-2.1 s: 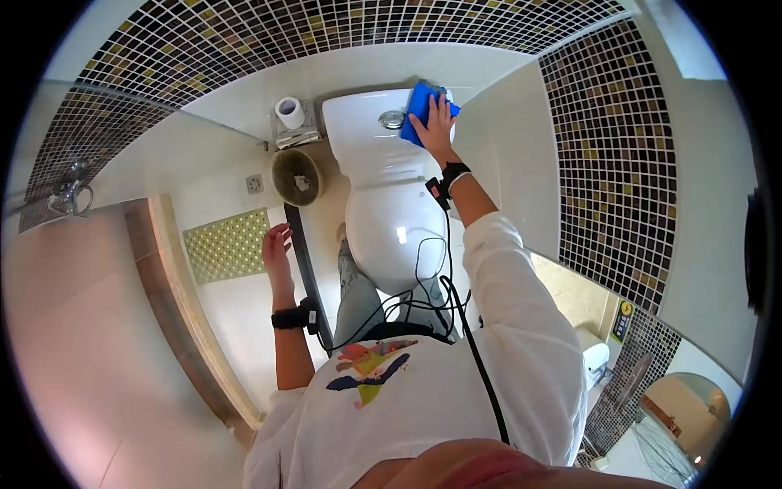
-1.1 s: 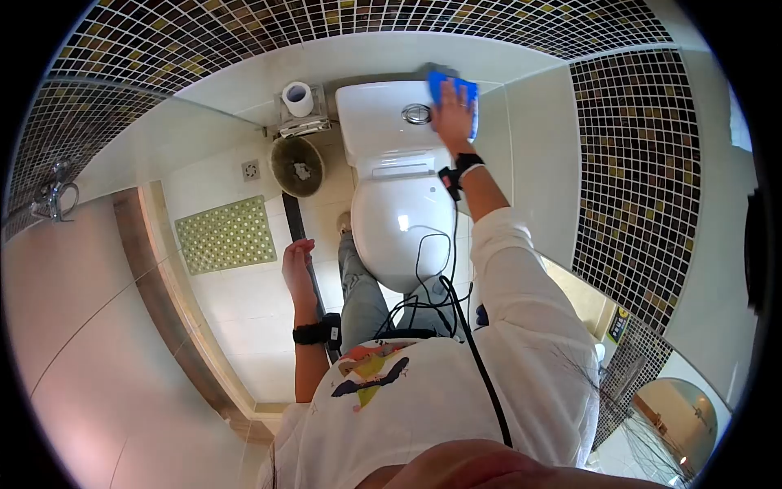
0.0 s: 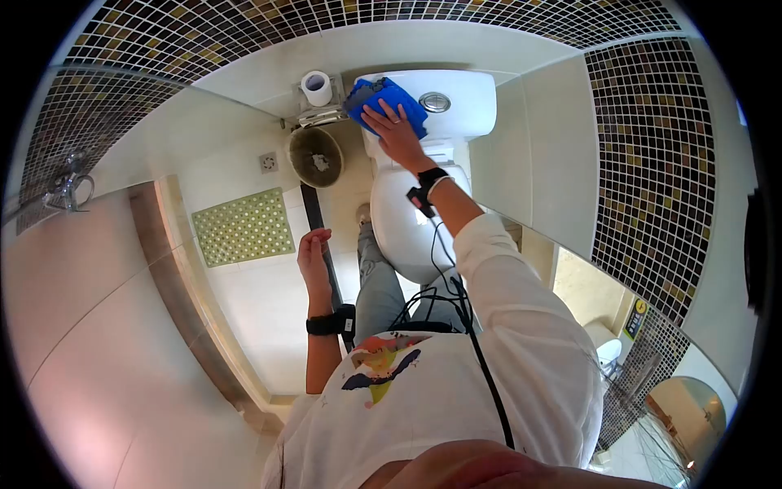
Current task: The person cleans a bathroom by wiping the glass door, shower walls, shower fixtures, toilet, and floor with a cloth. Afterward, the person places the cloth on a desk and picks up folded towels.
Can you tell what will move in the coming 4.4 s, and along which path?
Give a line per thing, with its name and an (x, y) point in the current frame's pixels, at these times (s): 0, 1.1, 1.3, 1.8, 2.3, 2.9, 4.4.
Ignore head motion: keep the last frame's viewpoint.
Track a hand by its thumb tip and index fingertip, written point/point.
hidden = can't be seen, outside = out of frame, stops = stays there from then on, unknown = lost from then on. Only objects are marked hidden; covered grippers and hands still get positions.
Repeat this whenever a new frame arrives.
blue and gray cloth: (387, 109) (494, 286) (489, 292) (442, 283) (424, 270) (440, 200) (449, 260)
left hand: (315, 234)/(322, 227) (380, 334)/(386, 329) (373, 331)/(378, 325) (359, 309)/(363, 303) (360, 254)/(359, 244) (380, 252)/(379, 244) (379, 254)/(382, 248)
right hand: (388, 133)/(368, 114) (502, 285)/(501, 272) (496, 292)/(496, 279) (453, 287)/(450, 275) (428, 273)/(426, 262) (429, 208)/(431, 192) (453, 265)/(449, 256)

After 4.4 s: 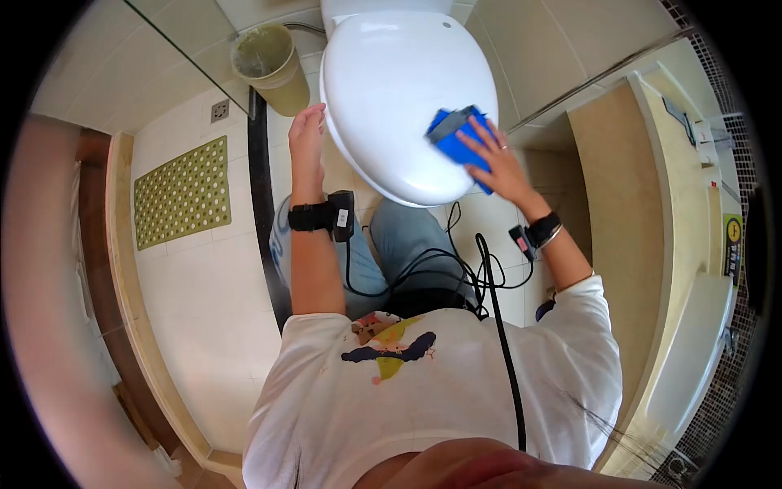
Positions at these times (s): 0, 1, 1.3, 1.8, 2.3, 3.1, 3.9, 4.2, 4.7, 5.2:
blue and gray cloth: (463, 142) (427, 153) (398, 175) (224, 313) (225, 356) hidden hidden hidden hidden (95, 479)
left hand: (315, 109)/(324, 103) (299, 138)/(306, 127) (357, 213)/(337, 190) (216, 324)/(214, 305) (213, 352)/(229, 339) unknown
right hand: (472, 158)/(462, 127) (443, 175)/(427, 151) (402, 167)/(377, 158) (389, 156)/(386, 124) (394, 156)/(397, 132) unknown

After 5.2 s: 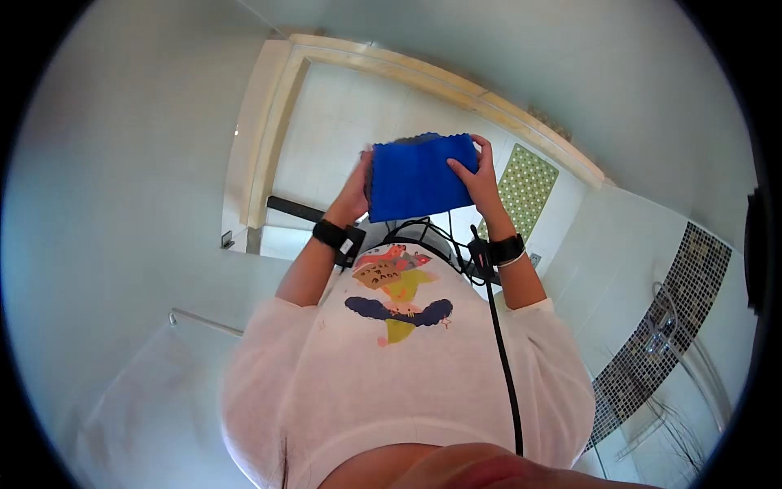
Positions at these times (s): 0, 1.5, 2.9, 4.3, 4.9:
blue and gray cloth: (419, 177) (393, 103) (423, 119) (475, 164) (456, 173)
left hand: (388, 155)/(401, 156) (353, 83)/(353, 76) (311, 117)/(314, 113) (329, 98)/(334, 97) (350, 95)/(355, 94)
right hand: (448, 159)/(468, 136) (418, 107)/(414, 101) (419, 125)/(428, 112) (468, 155)/(482, 154) (449, 161)/(465, 164)

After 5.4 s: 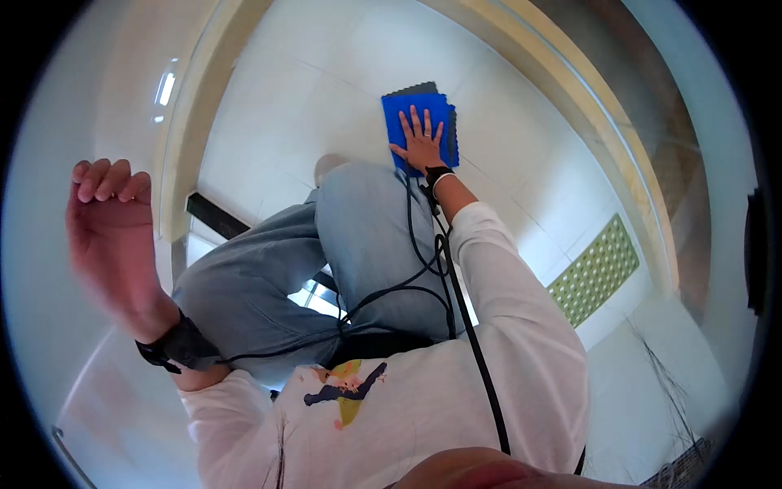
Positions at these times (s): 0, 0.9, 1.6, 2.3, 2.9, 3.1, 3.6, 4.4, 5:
blue and gray cloth: (420, 128) (530, 216) (466, 300) (551, 167) (547, 221) (537, 230) (458, 142) (508, 163) (396, 109)
left hand: (77, 188)/(76, 179) (225, 90)/(270, 92) (395, 45)/(422, 62) (266, 16)/(293, 12) (215, 36)/(229, 34) (204, 50)/(213, 50) (190, 68)/(195, 71) (145, 138)/(149, 134) (115, 247)/(113, 243)
right hand: (392, 142)/(403, 109) (507, 202)/(537, 194) (488, 286)/(481, 306) (533, 144)/(559, 142) (541, 201)/(563, 210) (538, 203)/(555, 224) (447, 165)/(455, 135) (488, 136)/(512, 134) (390, 117)/(380, 96)

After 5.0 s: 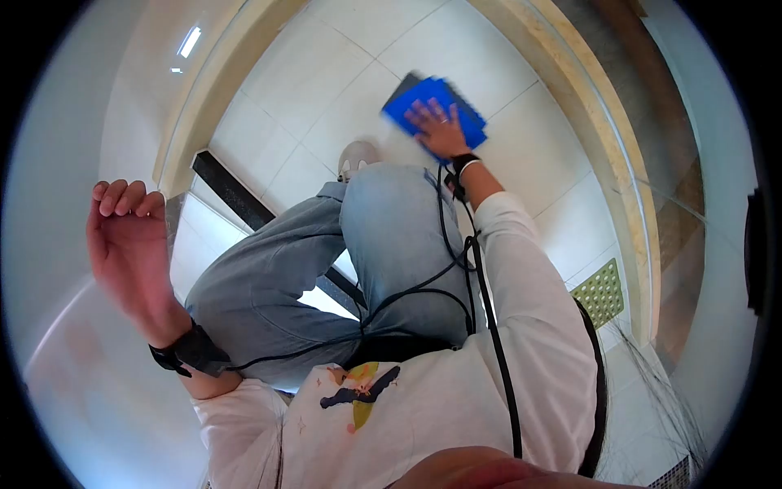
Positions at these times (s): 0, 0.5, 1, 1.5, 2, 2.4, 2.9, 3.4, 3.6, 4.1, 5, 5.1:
blue and gray cloth: (434, 115) (443, 148) (547, 161) (490, 252) (555, 259) (486, 231) (559, 245) (491, 312) (511, 300) (484, 228) (471, 196) (472, 197)
left hand: (97, 205)/(95, 198) (91, 201)/(92, 197) (111, 214)/(109, 214) (195, 264)/(208, 281) (304, 308)/(332, 341) (408, 336)/(442, 360) (259, 44)/(299, 60) outside/(357, 22) outside/(385, 29) (389, 2)/(448, 34) outside outside
right hand: (426, 121)/(421, 97) (413, 176)/(408, 153) (534, 142)/(556, 136) (466, 253)/(481, 240) (553, 235)/(569, 243) (460, 229)/(478, 214) (550, 232)/(571, 233) (504, 293)/(509, 308) (528, 272)/(534, 293) (450, 234)/(469, 217) (438, 206)/(450, 183) (446, 209)/(455, 184)

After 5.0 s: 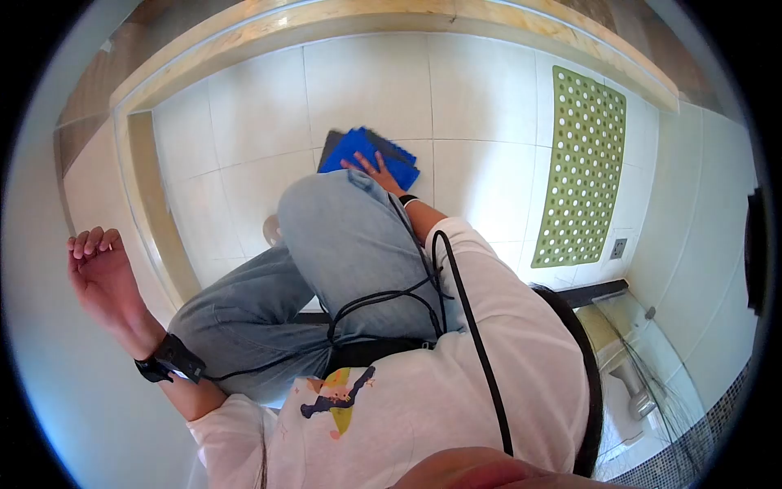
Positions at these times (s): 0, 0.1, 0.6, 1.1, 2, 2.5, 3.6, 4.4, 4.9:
blue and gray cloth: (368, 158) (367, 158) (402, 95) (366, 141) hidden hidden hidden outside outside
left hand: (72, 250)/(73, 251) (72, 255)/(70, 255) (81, 277)/(79, 278) (85, 208)/(93, 195) unknown
right hand: (353, 189)/(341, 167) (358, 186)/(344, 164) (361, 119)/(372, 85) (371, 168)/(351, 161) unknown

